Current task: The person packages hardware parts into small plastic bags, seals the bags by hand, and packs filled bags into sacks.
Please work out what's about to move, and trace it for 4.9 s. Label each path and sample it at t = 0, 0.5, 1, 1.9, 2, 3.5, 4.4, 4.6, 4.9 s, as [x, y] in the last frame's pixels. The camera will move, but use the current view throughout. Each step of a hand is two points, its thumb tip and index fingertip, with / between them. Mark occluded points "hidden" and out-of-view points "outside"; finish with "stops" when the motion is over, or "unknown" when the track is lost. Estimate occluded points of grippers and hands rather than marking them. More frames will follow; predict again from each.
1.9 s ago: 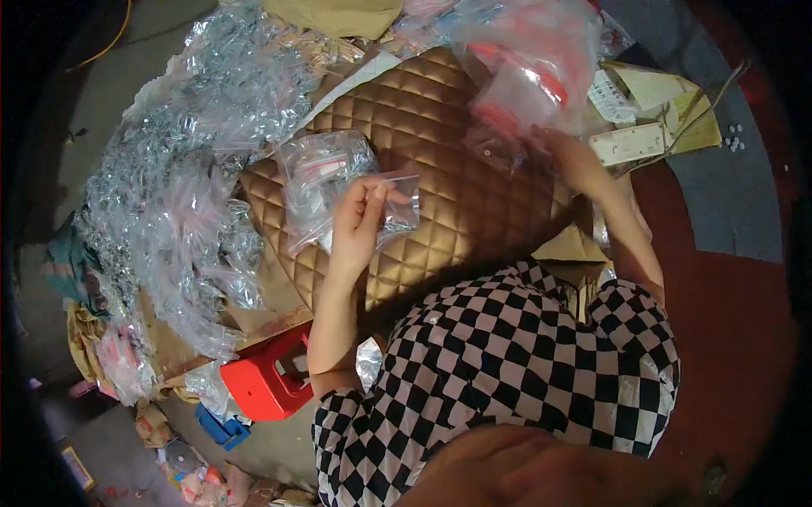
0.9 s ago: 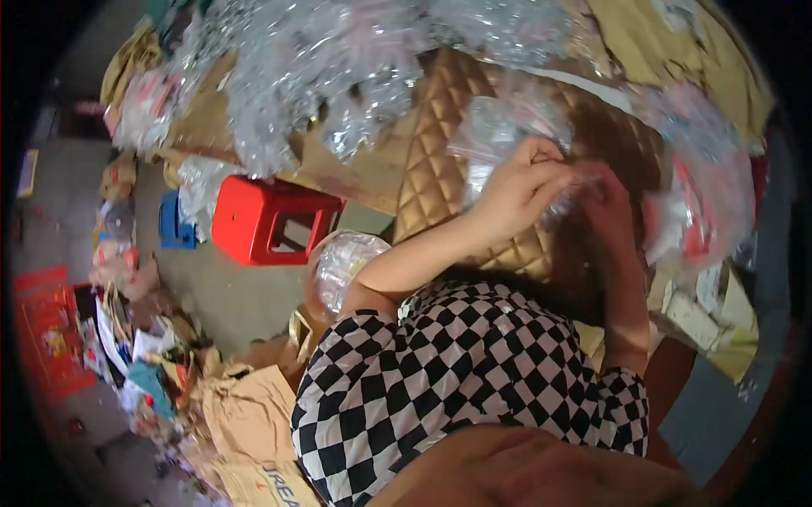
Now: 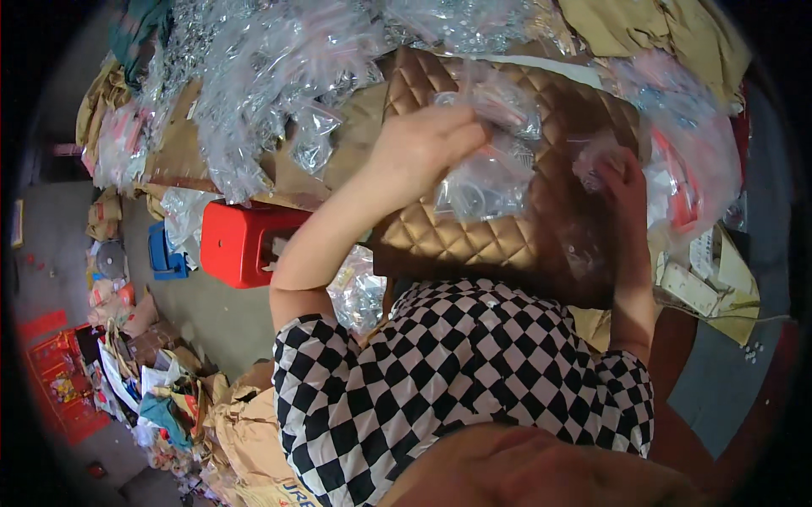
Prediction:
small zip bag of metal parts: [598, 162] [587, 150] [490, 150] hidden hidden hidden hidden hidden hidden
large clear zip bag of hardware: [485, 175] [482, 177] [486, 185] [478, 184] [475, 184] [491, 194] stops
small zip bag of screws: hidden hidden hidden hidden hidden [458, 122] [575, 153] [541, 142] [546, 173]
tiny clear parts packet: [582, 253] [582, 253] [582, 253] [582, 253] [582, 253] [582, 253] [582, 253] [582, 253] [620, 239]
left hand: [466, 157]/[473, 144] [455, 152]/[455, 135] [453, 201]/[473, 194] [439, 203]/[451, 196] [435, 198]/[444, 188] [427, 121]/[422, 113] [556, 139]/[562, 138] [526, 159]/[539, 149] [532, 186]/[540, 176]
right hand: [600, 163]/[605, 151] [595, 153]/[602, 137] [497, 142]/[488, 122] [517, 201]/[511, 183] [518, 199]/[512, 181] [551, 44]/[555, 38] [609, 148]/[605, 138] [591, 216]/[594, 200] [613, 243]/[616, 231]

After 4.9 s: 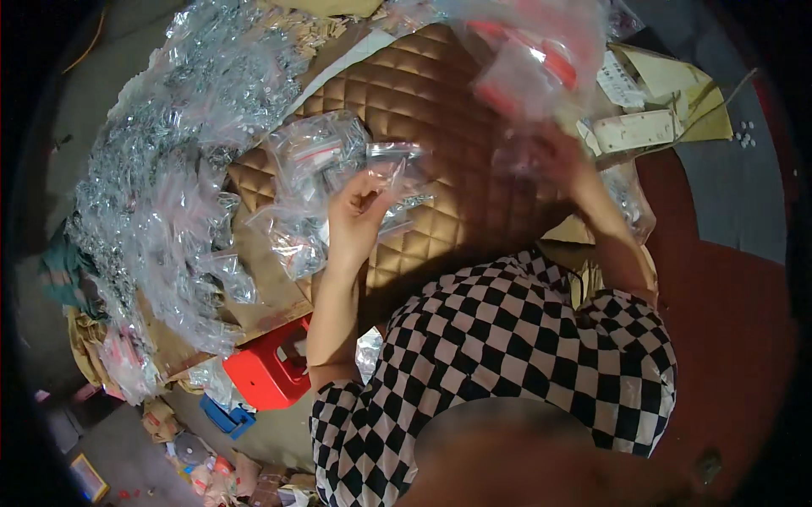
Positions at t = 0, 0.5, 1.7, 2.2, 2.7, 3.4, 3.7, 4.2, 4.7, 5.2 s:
small zip bag of screws: [395, 169] [420, 220] [452, 147] [415, 121] [378, 220] hidden hidden hidden hidden hidden
tiny clear parts packet: [523, 152] [480, 163] hidden hidden hidden hidden hidden hidden hidden hidden
large clear zip bag of hardware and dowels: hidden hidden [253, 238] [351, 217] [358, 239] [346, 240] [357, 234] [367, 223] [352, 220] [360, 216]
left hand: [392, 190]/[392, 175] [409, 225]/[409, 220] [225, 249]/[220, 240] [331, 226]/[332, 210] [373, 251]/[381, 238] [335, 259]/[333, 247] [354, 237]/[333, 215] [359, 206]/[350, 193] [315, 216]/[307, 213] [257, 156]/[232, 148]
right hand: [519, 162]/[516, 146] [480, 151]/[479, 131] [461, 141]/[457, 121] [426, 101]/[411, 82] [369, 206]/[336, 206] [392, 208]/[384, 197] [381, 193]/[378, 179] [395, 180]/[392, 169] [329, 105]/[330, 95] [260, 130]/[261, 123]

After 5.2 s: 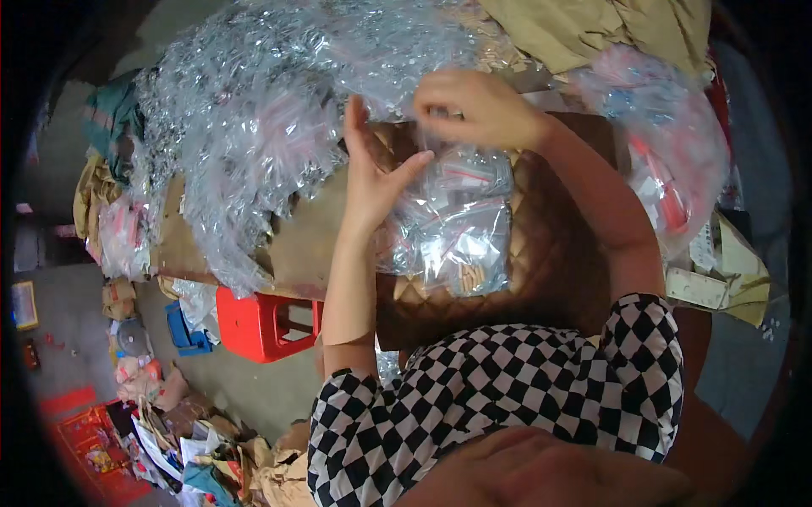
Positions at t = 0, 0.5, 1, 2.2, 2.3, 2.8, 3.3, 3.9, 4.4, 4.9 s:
small zip bag of metal parts: [438, 133] [469, 205] [516, 246] [521, 286] [517, 286] [496, 236] [466, 201] [590, 170] [494, 230] hidden
large clear zip bag of hardware: hidden hidden hidden hidden hidden hidden hidden [249, 147] [488, 257] [482, 266]
left hand: [417, 141]/[394, 116] [468, 201]/[462, 191] [498, 241]/[493, 228] [508, 282]/[513, 277] [511, 278]/[517, 272] [479, 236]/[472, 205] [427, 216]/[447, 200] [210, 142]/[210, 121] [478, 271]/[490, 262] [467, 283]/[494, 279]
right hand: [433, 119]/[433, 111] [513, 66]/[517, 61] [630, 114]/[626, 95] [633, 222]/[635, 210] [625, 219]/[626, 209] [518, 236]/[499, 206] [494, 208]/[476, 182] [598, 169]/[595, 152] [512, 236]/[504, 213] [537, 261]/[533, 249]

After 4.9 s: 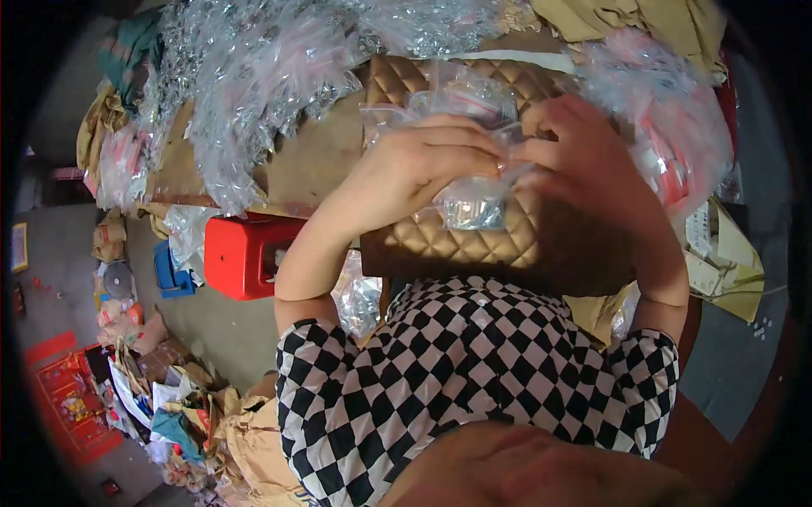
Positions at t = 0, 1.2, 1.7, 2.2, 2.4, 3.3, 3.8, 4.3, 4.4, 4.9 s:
large clear zip bag of hardware: [477, 188] [466, 160] [469, 201] stops
small zip bag of screws: hidden hidden [413, 41] [398, 27] [416, 46] [488, 97] [557, 179] [563, 174] [549, 164] [573, 168]
left hand: [461, 173]/[489, 171] [420, 117]/[421, 104] [398, 52]/[406, 29] [371, 17]/[373, 15] [392, 30]/[395, 27] [466, 96]/[468, 66] [545, 178]/[546, 172] [560, 165]/[557, 147] [549, 155]/[545, 135] [312, 42]/[313, 34]
right hand: [532, 168]/[529, 154] [525, 134]/[530, 130] [529, 66]/[526, 54] outside outside [555, 133]/[559, 112] [625, 213]/[631, 199] [596, 172]/[582, 159] [558, 170]/[547, 152] [574, 166]/[572, 159]

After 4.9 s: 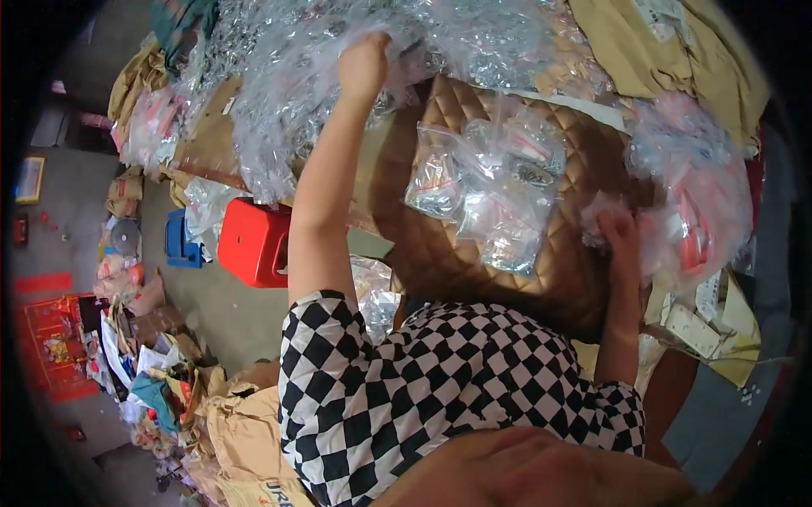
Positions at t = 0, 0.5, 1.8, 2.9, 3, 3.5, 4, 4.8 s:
large clear zip bag of hardware: [400, 70] [506, 169] [504, 226] [482, 198] [477, 195] [477, 199] [483, 192] [483, 199]
left hand: [381, 47]/[383, 39] [511, 120]/[522, 110] [482, 208]/[499, 202] [451, 174]/[459, 163] [444, 170]/[452, 161] [454, 171]/[462, 160] [446, 169]/[449, 161] [442, 169]/[446, 178]
right hand: [606, 218]/[605, 211] [624, 225]/[624, 215] [511, 187]/[495, 166] [499, 212]/[476, 189] [502, 211]/[477, 184] [483, 211]/[470, 186] [489, 183]/[493, 168] [463, 177]/[469, 166]

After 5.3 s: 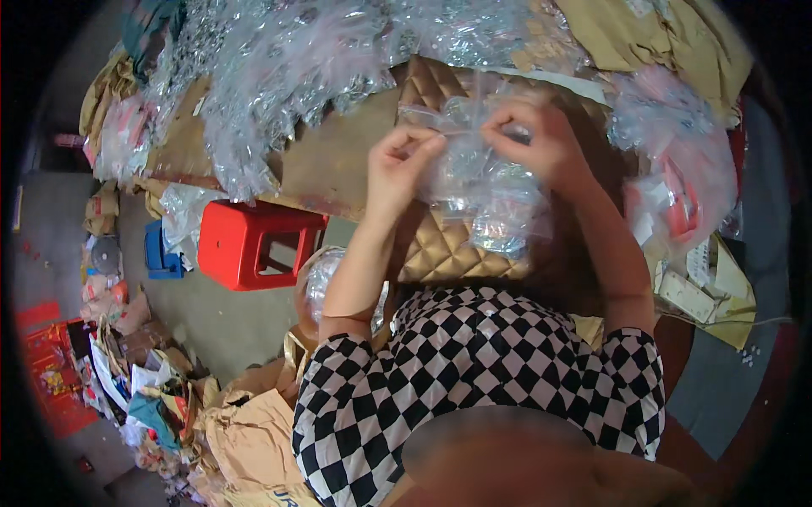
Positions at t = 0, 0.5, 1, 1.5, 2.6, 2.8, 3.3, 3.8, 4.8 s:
large clear zip bag of hardware: [462, 165] [460, 192] [471, 207] stops
small zip bag of metal parts: hidden hidden [450, 98] [526, 132] [459, 159] [480, 181] [513, 197] [530, 180] [597, 183]
small packet of wooden dowels: hidden hidden [524, 52] [562, 109] stops
tiny packet with white piece: hidden hidden hidden hidden [641, 239] [599, 226] [606, 209] [606, 218] hidden
left hand: [440, 142]/[442, 140] [476, 209]/[487, 167] [441, 89]/[446, 88] [519, 132]/[534, 124] [444, 160]/[444, 150] [459, 171]/[458, 157] [491, 211]/[497, 201] [510, 184]/[519, 159] [266, 54]/[257, 54]
right hand: [500, 137]/[501, 124] [503, 54]/[500, 46] [510, 65]/[511, 50] [581, 61]/[576, 48] [644, 246]/[647, 228] [594, 262]/[599, 237] [607, 210]/[613, 200] [529, 198]/[523, 165] [600, 199]/[597, 174]

